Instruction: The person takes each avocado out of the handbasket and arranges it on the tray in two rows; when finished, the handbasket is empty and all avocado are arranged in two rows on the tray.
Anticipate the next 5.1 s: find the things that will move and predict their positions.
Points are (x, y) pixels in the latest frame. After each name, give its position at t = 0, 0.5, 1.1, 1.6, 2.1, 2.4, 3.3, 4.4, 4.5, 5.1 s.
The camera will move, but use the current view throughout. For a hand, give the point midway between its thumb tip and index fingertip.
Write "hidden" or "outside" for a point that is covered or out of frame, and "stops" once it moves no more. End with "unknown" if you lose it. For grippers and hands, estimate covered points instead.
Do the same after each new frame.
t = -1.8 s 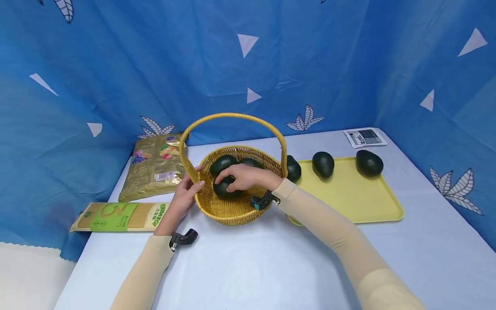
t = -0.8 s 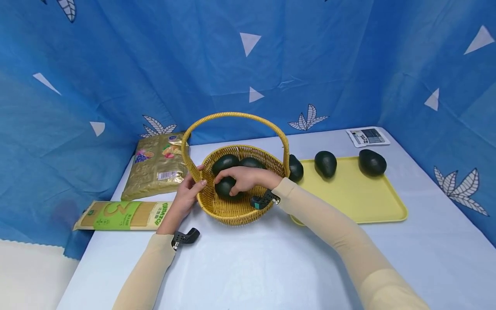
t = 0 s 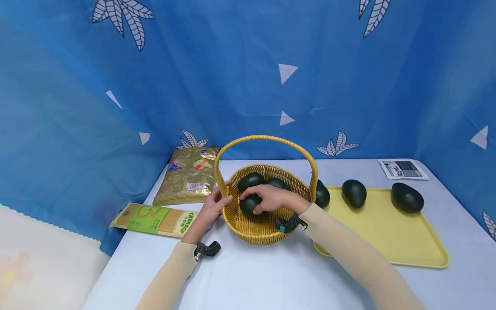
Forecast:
dark green avocado: (251, 205) (264, 199) (303, 204) (331, 215) (337, 220) (332, 224) (324, 228) stops
right hand: (246, 208) (258, 200) (302, 204) (332, 214) (337, 217) (331, 221) (328, 224) stops

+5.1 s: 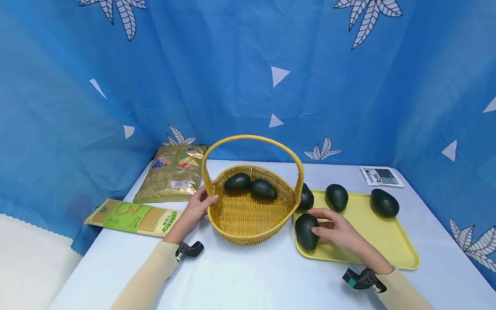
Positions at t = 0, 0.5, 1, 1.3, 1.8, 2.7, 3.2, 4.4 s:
dark green avocado: (263, 189) (263, 189) (263, 189) (263, 189) (263, 189) (259, 188) (261, 197) (258, 201)
right hand: (310, 223) (315, 218) (315, 210) (293, 211) (255, 199) (252, 192) (251, 196) (248, 198)

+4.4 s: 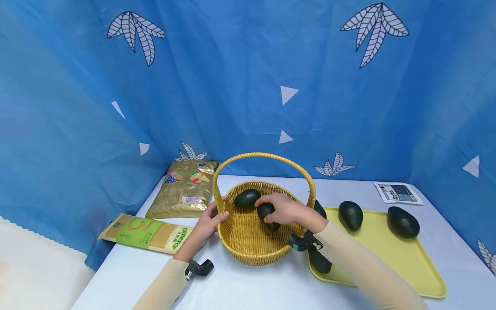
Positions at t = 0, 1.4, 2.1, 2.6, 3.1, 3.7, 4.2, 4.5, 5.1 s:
dark green avocado: (268, 216) (306, 234) (350, 239) (364, 245) (365, 252) (364, 257) (364, 260) (363, 259) (365, 256)
right hand: (258, 213) (301, 230) (349, 231) (360, 235) (363, 246) (360, 251) (360, 253) (360, 249) (362, 242)

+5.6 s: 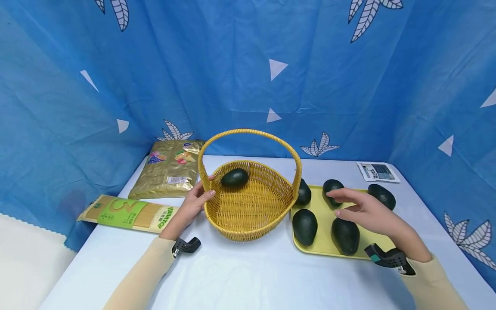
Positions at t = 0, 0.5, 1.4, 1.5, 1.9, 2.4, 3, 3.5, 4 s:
dark green avocado: (235, 179) (235, 179) (235, 179) (234, 179) (231, 181) (230, 185) (235, 193) stops
right hand: (332, 204) (282, 205) (234, 178) (232, 178) (229, 185) (229, 191) (227, 197) stops

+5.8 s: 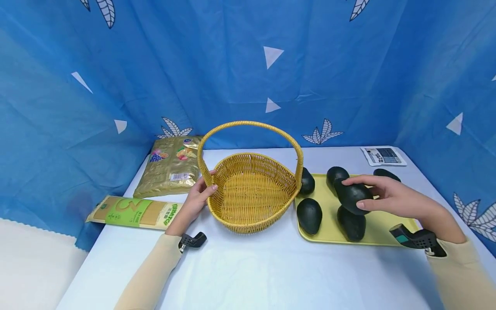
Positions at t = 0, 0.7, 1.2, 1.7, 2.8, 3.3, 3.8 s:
dark green avocado: (355, 197) (397, 209) (405, 218) (404, 222) (404, 224) (405, 225) (408, 226)
right hand: (353, 195) (393, 205) (400, 216) (400, 219) (403, 213) (405, 216) (406, 216)

